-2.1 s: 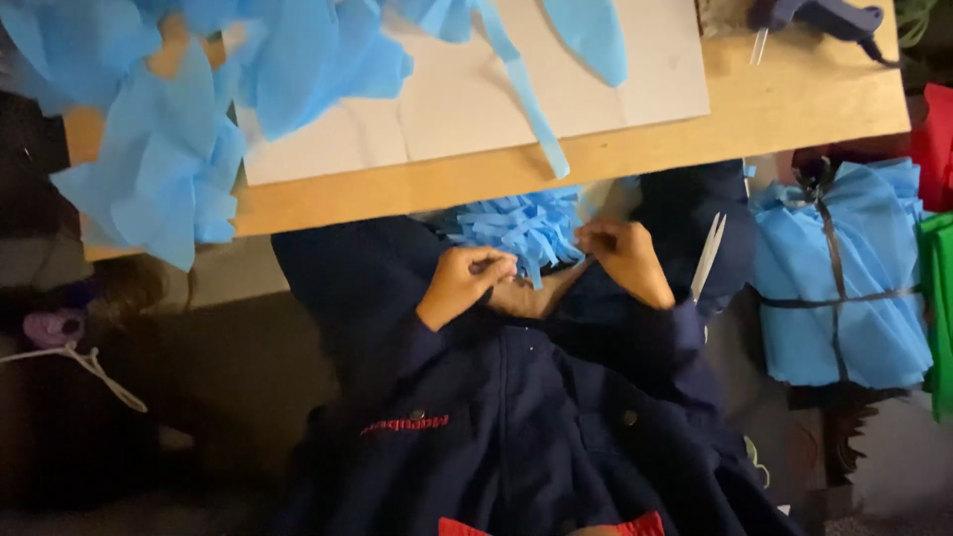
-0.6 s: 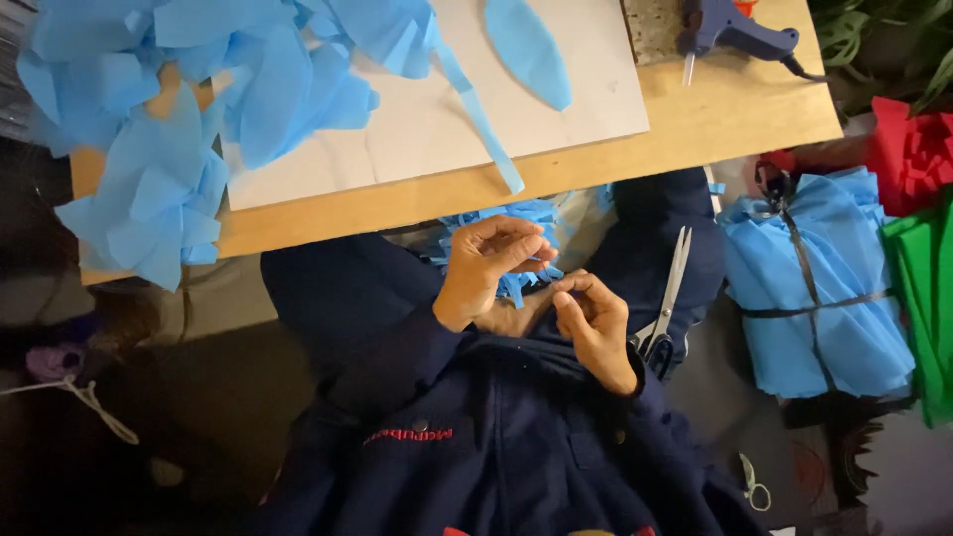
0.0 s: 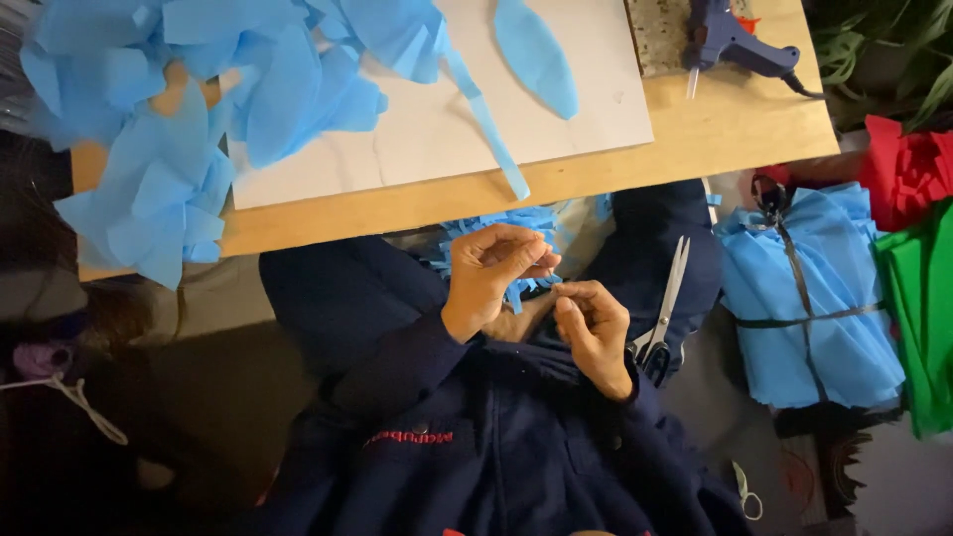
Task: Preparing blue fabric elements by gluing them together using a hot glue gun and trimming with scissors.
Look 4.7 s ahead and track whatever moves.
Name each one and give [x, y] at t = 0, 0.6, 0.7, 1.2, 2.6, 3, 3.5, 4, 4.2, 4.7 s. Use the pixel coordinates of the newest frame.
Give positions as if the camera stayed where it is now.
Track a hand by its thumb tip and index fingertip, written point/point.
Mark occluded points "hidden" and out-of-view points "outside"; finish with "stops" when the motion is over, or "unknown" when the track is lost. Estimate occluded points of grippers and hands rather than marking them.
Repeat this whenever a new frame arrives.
thin metal wire: [552, 281] [552, 277] [553, 276] [551, 274] [542, 262] [535, 251] hidden hidden hidden [542, 76]
left hand: [540, 245]/[537, 235] [547, 250]/[541, 234] [549, 253]/[542, 229] [546, 253]/[538, 222] [540, 237]/[536, 228] [524, 223]/[518, 210] [534, 186]/[527, 154] [527, 85]/[518, 49] [518, 79]/[518, 50] [517, 85]/[510, 54]
right hand: [562, 299]/[555, 289] [561, 294]/[553, 284] [562, 292]/[553, 283] [559, 287]/[552, 278] [552, 272]/[546, 269] [549, 277]/[543, 274] [593, 238]/[591, 238] [598, 106]/[587, 101] [577, 95]/[568, 91] [567, 99]/[551, 98]

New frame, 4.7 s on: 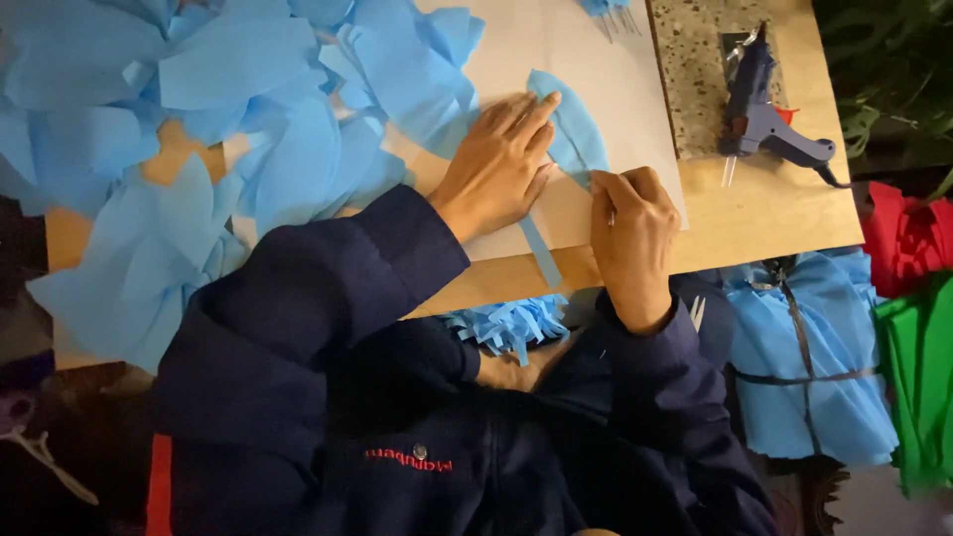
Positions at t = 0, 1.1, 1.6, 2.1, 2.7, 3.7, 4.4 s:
dark blue hot glue gun: [764, 119] [764, 119] [764, 119] [764, 119] [775, 109] [636, 66] [623, 66]
left hand: [552, 164]/[547, 131] [556, 175]/[575, 139] [558, 180]/[575, 141] [567, 184]/[580, 141] [570, 185]/[580, 140] [555, 192]/[573, 141] [555, 192]/[571, 143]
right hand: [607, 185]/[590, 183] [634, 226]/[615, 206] [637, 231]/[617, 204] [764, 178]/[770, 156] [805, 152]/[816, 96] [620, 91]/[631, 74] [605, 92]/[635, 91]

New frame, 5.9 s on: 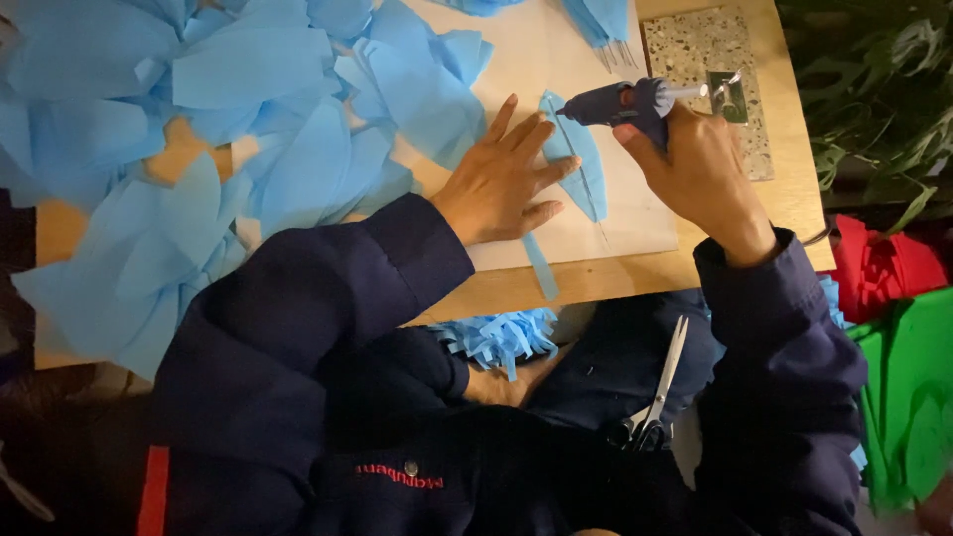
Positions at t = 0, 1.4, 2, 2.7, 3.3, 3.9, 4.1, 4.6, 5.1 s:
right hand: [620, 129]/[648, 122] [622, 134]/[653, 132] [622, 134]/[667, 146] [621, 132]/[667, 150] [622, 134]/[661, 140] [627, 139]/[673, 154] [627, 141]/[674, 156] [628, 141]/[663, 132] [625, 145]/[675, 159]

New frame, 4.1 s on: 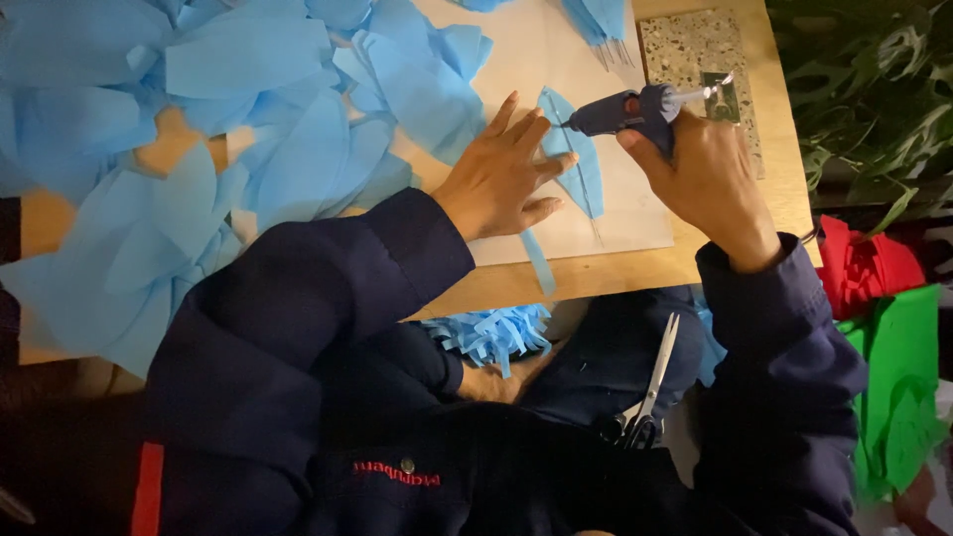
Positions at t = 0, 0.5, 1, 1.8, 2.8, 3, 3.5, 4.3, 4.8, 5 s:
right hand: [625, 138]/[670, 154] [627, 137]/[660, 130] [624, 142]/[671, 157] [628, 140]/[663, 135] [633, 143]/[670, 152] [633, 146]/[680, 166] [631, 148]/[674, 153] [631, 151]/[664, 149] stops

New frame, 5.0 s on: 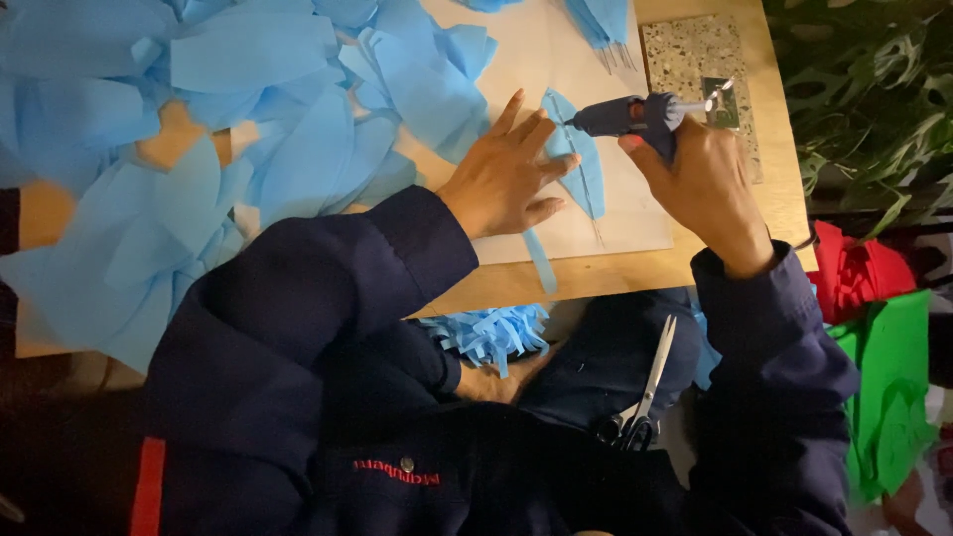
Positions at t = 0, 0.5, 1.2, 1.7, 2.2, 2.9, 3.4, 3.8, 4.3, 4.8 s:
dark blue hot glue gun: [639, 119] [672, 113] [752, 135] [743, 141] stops
narrow blue fabric strip: [536, 253] [536, 253] [536, 253] [536, 253] [536, 253] [619, 177] [593, 157] [584, 156] stops
left hand: [562, 205]/[578, 161] [560, 205]/[577, 160] [573, 197]/[584, 157] [567, 167]/[566, 131] [490, 77]/[517, 85] [535, 160]/[542, 156] [545, 169]/[545, 149] [539, 174]/[550, 150] [539, 173]/[547, 150] [539, 166]/[545, 148]
right hand: [626, 141]/[665, 154] [650, 137]/[679, 148] [778, 172]/[783, 128] [690, 186]/[676, 182] [567, 189]/[534, 194] [635, 133]/[617, 137] [590, 102]/[576, 103] [582, 111]/[571, 110] [586, 115]/[570, 115] [596, 116]/[571, 102]

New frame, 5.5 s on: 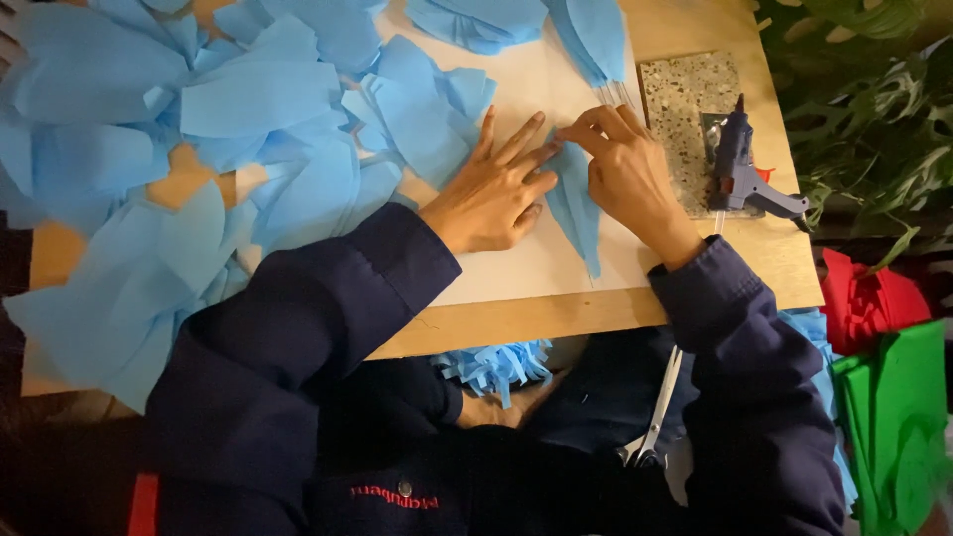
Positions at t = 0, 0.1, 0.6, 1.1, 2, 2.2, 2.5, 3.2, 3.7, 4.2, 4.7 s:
left hand: [537, 208]/[545, 186] [536, 208]/[545, 186] [536, 205]/[545, 183] [533, 206]/[540, 187] [534, 210]/[547, 175] [535, 206]/[558, 156] [536, 207]/[561, 147] [549, 212]/[573, 168] [551, 215]/[579, 183] [571, 227]/[578, 175] [577, 210]/[571, 148]
right hand: [606, 151]/[564, 141] [605, 150]/[564, 136] [620, 153]/[567, 129] [631, 158]/[579, 132] [592, 279]/[585, 253] [595, 264]/[588, 264] [631, 240]/[623, 244] [624, 259]/[607, 240] [623, 263]/[614, 256] [625, 260]/[608, 233] [623, 263]/[618, 261]

